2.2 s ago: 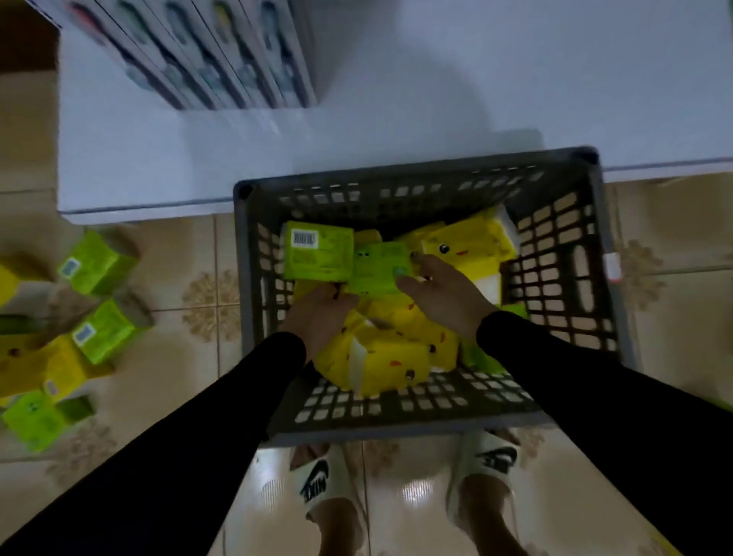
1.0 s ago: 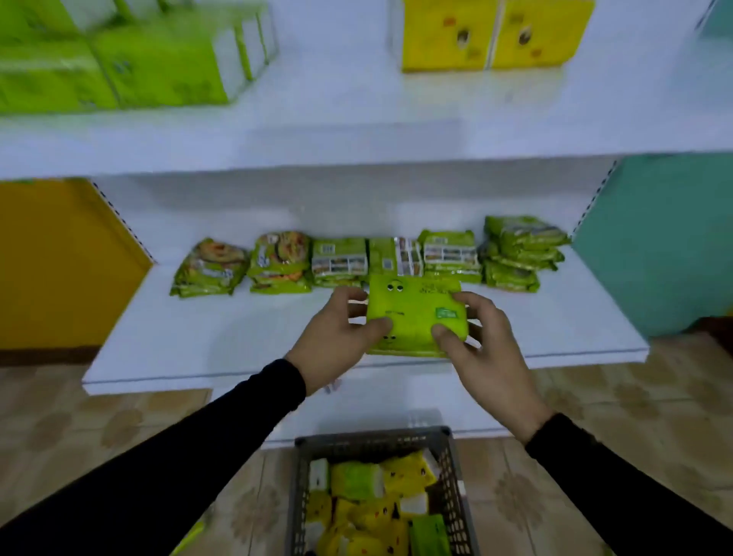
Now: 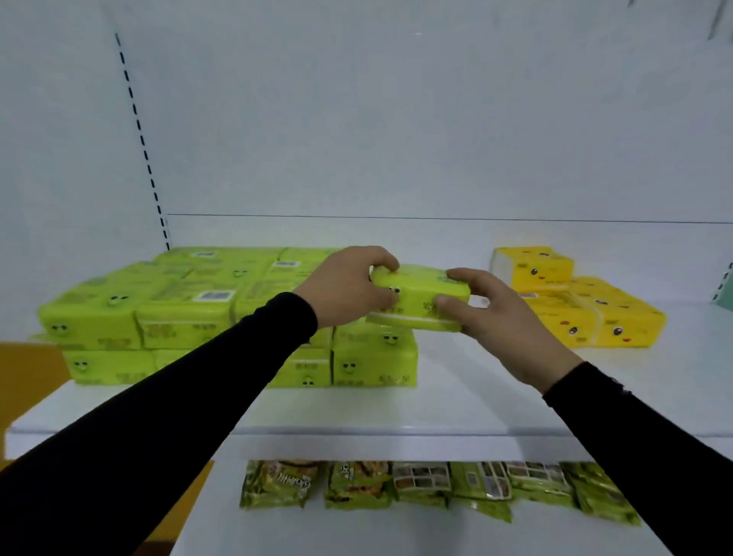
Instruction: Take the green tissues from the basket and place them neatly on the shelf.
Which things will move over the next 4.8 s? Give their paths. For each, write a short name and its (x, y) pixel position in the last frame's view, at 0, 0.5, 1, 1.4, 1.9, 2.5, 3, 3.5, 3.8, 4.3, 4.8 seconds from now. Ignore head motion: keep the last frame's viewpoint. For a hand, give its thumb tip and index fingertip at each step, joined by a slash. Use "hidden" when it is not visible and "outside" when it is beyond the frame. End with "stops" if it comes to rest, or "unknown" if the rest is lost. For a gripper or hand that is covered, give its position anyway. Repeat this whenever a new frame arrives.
green tissue pack: (418, 298) (383, 255) (378, 261) stops
green tissue pack: outside outside outside outside outside outside outside outside outside outside (487, 372)
left hand: (398, 294)/(400, 269) (361, 254)/(368, 236) (362, 258)/(356, 257) (396, 233)/(390, 224) (481, 439)/(469, 414) outside outside outside outside outside/(596, 510) (489, 414)/(450, 355)
right hand: (437, 296)/(443, 271) (390, 261)/(399, 243) (388, 269)/(399, 241) (436, 259)/(445, 241) (585, 462)/(576, 434) outside outside outside outside outside/(716, 492) (516, 378)/(511, 347)

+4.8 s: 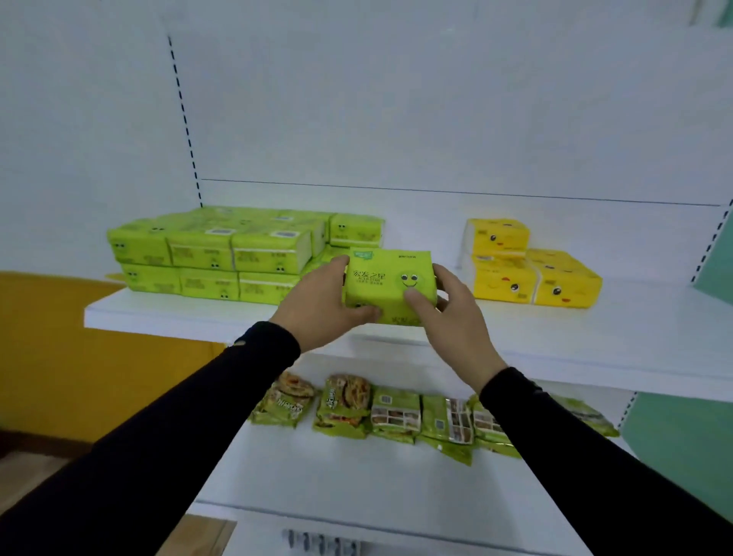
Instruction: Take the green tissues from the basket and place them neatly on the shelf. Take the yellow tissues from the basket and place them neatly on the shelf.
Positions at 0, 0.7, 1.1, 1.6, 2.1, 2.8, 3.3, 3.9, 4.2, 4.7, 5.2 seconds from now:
green tissue pack: (389, 285) (348, 237) (346, 234) (346, 240) stops
yellow tissue pack: outside outside outside outside outside outside outside outside (514, 489) (519, 368) (517, 304)
left hand: (382, 310)/(365, 272) (329, 240)/(318, 224) (326, 226)/(320, 210) (356, 263)/(346, 245) (457, 526)/(440, 500) outside outside outside (517, 489)/(480, 448) (523, 353)/(479, 335) (519, 316)/(499, 297)
right hand: (406, 288)/(410, 269) (343, 225)/(367, 227) (354, 225)/(379, 223) (400, 277)/(403, 272) (518, 540)/(506, 527) outside outside outside (553, 484)/(541, 477) (578, 350)/(565, 343) (561, 292)/(564, 284)

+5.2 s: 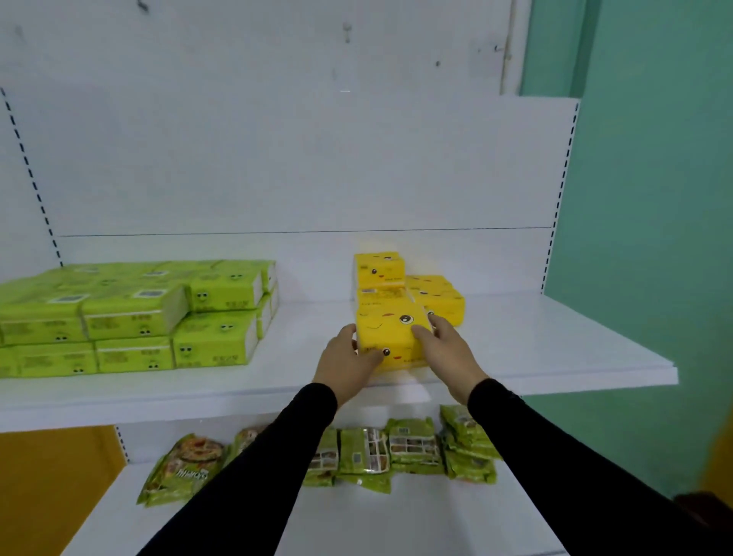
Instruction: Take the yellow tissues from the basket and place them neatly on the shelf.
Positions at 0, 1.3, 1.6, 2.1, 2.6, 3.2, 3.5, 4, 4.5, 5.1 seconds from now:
yellow tissue pack: outside outside outside outside outside outside outside (370, 385) (399, 292) (385, 281)
left hand: (384, 348)/(370, 331) (306, 378)/(292, 362) (241, 550)/(233, 536) outside outside outside outside (353, 416)/(324, 384) (382, 301)/(372, 291) (378, 282)/(371, 281)
right hand: (418, 321)/(425, 311) (338, 346)/(333, 334) (285, 513)/(284, 492) outside outside outside outside (388, 398)/(401, 366) (418, 290)/(414, 295) (400, 287)/(402, 283)

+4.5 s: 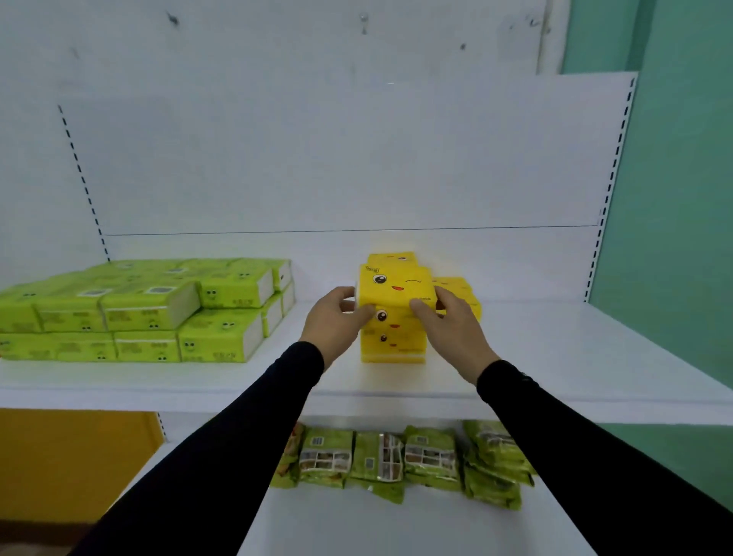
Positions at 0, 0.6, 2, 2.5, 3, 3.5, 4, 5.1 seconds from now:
green tissue pack: outside outside outside outside outside outside (218, 422) (217, 302)
left hand: (371, 306)/(365, 294) (382, 285)/(377, 283) outside outside outside outside (192, 426)/(188, 422) (190, 311)/(190, 279)
right hand: (409, 296)/(409, 301) (407, 290)/(412, 286) outside outside outside outside (236, 463)/(294, 396) (211, 303)/(230, 286)

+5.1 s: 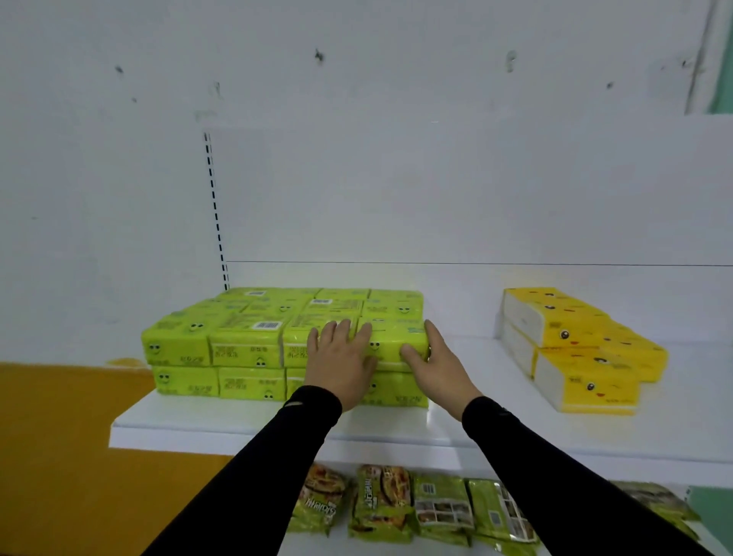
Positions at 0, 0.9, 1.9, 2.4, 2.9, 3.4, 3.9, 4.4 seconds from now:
yellow tissue pack: outside outside outside outside outside outside outside (685, 417)
left hand: (374, 352)/(367, 317) (466, 494)/(426, 446) outside outside outside outside outside/(697, 499) (699, 417)/(621, 380)
right hand: (403, 345)/(411, 326) (573, 530)/(560, 478) outside outside outside outside outside outside/(693, 382)

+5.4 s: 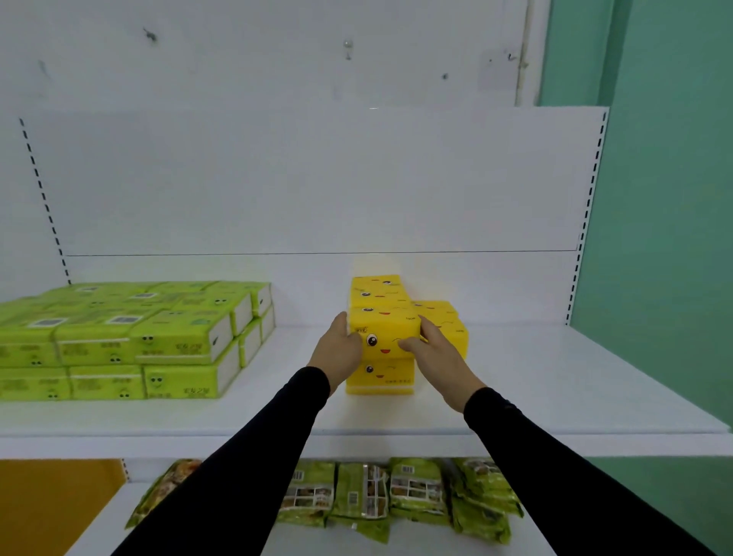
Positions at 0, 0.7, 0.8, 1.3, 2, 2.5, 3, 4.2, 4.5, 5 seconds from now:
yellow tissue pack: outside outside outside outside outside outside outside (435, 404) (483, 380) (468, 369)
left hand: (353, 334)/(364, 319) (321, 358)/(308, 336) (286, 398)/(276, 372) outside outside outside outside (426, 440)/(408, 391) (478, 398)/(458, 368) (466, 377)/(430, 355)
right hand: (402, 339)/(397, 321) (386, 348)/(386, 326) (359, 380)/(359, 355) outside outside outside outside (463, 413)/(461, 384) (498, 380)/(493, 372) (475, 371)/(484, 380)

